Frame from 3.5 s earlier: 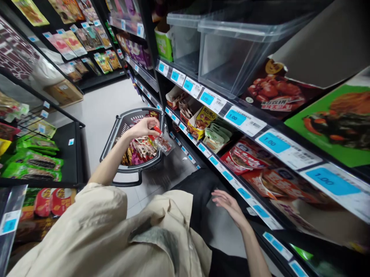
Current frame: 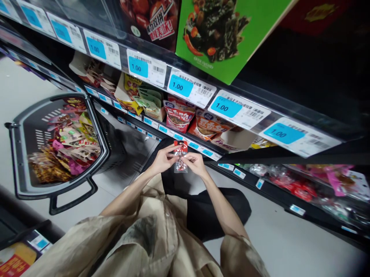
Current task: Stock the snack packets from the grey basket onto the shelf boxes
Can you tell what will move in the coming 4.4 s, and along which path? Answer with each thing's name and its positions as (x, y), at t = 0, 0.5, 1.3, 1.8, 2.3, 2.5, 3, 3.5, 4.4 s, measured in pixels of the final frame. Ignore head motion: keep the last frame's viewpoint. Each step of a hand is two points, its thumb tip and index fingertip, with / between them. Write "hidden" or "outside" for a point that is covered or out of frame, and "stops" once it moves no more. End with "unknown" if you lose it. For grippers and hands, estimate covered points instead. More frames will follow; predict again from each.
small clear snack packet with red top: (181, 156) (181, 156) (181, 155) (185, 154) (183, 164) (185, 163) (185, 163) (185, 163) (147, 156)
left hand: (181, 158)/(182, 146) (180, 158)/(182, 147) (180, 158)/(182, 147) (180, 158)/(182, 153) (186, 173)/(185, 163) (187, 174)/(185, 164) (188, 173)/(184, 164) (190, 169)/(178, 165) (150, 155)/(149, 153)
right hand: (181, 158)/(183, 162) (181, 158)/(182, 162) (186, 155)/(183, 159) (180, 160)/(182, 154) (185, 153)/(187, 158) (188, 150)/(189, 160) (190, 149)/(190, 160) (194, 151)/(192, 161) (180, 159)/(178, 155)

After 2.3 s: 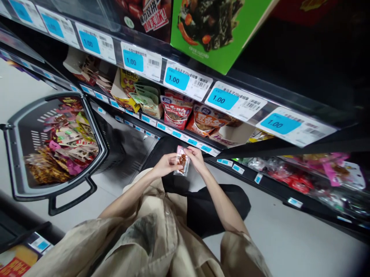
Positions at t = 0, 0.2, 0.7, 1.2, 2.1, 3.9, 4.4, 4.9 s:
small clear snack packet with red top: (182, 161) (184, 160) (184, 160) (184, 160) (146, 154) hidden hidden hidden
left hand: (185, 169)/(184, 160) (187, 171)/(184, 161) (187, 169)/(183, 161) (189, 165)/(177, 162) (149, 153)/(148, 151) (75, 136)/(85, 136) (89, 135)/(90, 135) (87, 134)/(86, 129)
right hand: (183, 149)/(186, 155) (187, 147)/(188, 156) (188, 145)/(188, 157) (193, 148)/(191, 157) (179, 156)/(177, 153) (175, 156)/(173, 159) unknown

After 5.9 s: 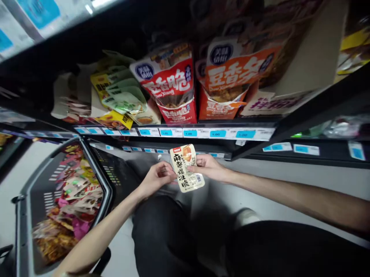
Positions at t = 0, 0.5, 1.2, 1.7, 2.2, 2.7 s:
cream snack packet with black lettering: (187, 168) (178, 169) (180, 165) (181, 162) (168, 163) (170, 165)
left hand: (179, 175)/(170, 171) (174, 170)/(168, 165) (174, 176)/(171, 158) (173, 174)/(171, 159) (172, 169)/(174, 164) (174, 171)/(173, 164)
right hand: (186, 171)/(182, 165) (178, 171)/(175, 166) (179, 168)/(177, 162) (179, 166)/(179, 160) (175, 167)/(180, 160) (175, 169)/(181, 166)

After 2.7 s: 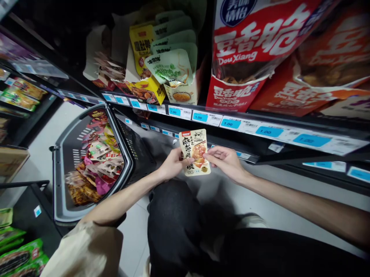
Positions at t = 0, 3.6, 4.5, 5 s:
small clear snack packet with red top: hidden hidden (76, 123) (201, 157)
left hand: (201, 160)/(197, 152) (53, 100)/(55, 91) (55, 111)/(58, 115) (210, 143)/(207, 144)
right hand: (201, 157)/(205, 155) (196, 168)/(196, 161) (197, 174)/(194, 173) (198, 171)/(193, 170)

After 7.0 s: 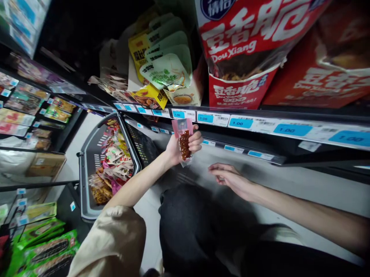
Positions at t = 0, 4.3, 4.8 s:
right hand: (208, 172)/(209, 170) (223, 180)/(222, 177) (212, 166)/(207, 172)

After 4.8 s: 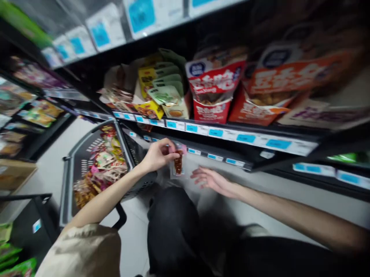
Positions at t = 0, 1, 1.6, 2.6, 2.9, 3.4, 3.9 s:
small clear snack packet with red top: (178, 161) (202, 161) (203, 160) (201, 155) stops
left hand: (179, 155)/(171, 153) (202, 162)/(201, 152) (204, 161)/(200, 150) (201, 155)/(199, 150) (204, 152)/(198, 148) stops
right hand: (198, 168)/(194, 174) (199, 172)/(195, 172) (207, 153)/(196, 163) (202, 162)/(205, 162) (203, 168)/(201, 163) stops

